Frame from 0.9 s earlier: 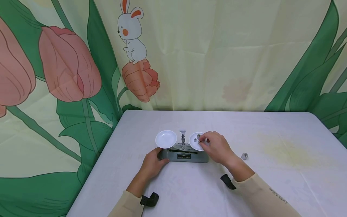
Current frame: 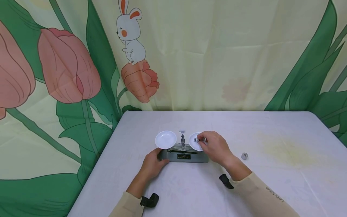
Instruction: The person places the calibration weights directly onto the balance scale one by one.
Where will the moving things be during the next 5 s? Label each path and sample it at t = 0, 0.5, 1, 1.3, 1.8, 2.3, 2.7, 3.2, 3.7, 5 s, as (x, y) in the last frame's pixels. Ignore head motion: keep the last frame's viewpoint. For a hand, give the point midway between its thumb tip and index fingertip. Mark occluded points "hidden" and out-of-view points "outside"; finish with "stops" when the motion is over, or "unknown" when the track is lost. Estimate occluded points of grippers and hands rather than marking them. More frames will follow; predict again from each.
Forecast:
larger silver calibration weight: (245, 156) (245, 156) (245, 156) (245, 156) (245, 156) (244, 156) (244, 156) (244, 156) (244, 156) (240, 149)
right hand: (201, 142) (202, 139) (217, 137) (230, 140) (246, 148) (248, 153) (249, 156) (248, 156) (247, 157) (242, 149)

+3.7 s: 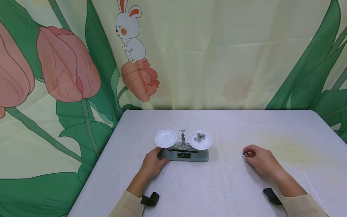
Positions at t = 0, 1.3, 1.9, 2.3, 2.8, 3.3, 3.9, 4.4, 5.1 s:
larger silver calibration weight: (245, 155) (241, 148) (237, 146) (230, 143) (218, 141) (199, 132) (185, 129) (177, 130) (169, 132)
right hand: (248, 156) (243, 148) (239, 146) (233, 144) (219, 142) (201, 134) (187, 130) (177, 131) (168, 133)

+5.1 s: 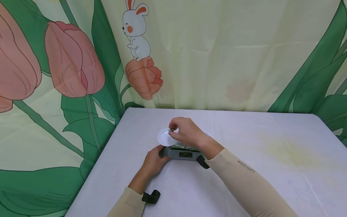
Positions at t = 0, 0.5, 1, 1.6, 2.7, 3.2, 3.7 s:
right hand: (171, 132) (170, 132) (169, 134) (169, 135) (168, 135) (168, 132) (181, 128)

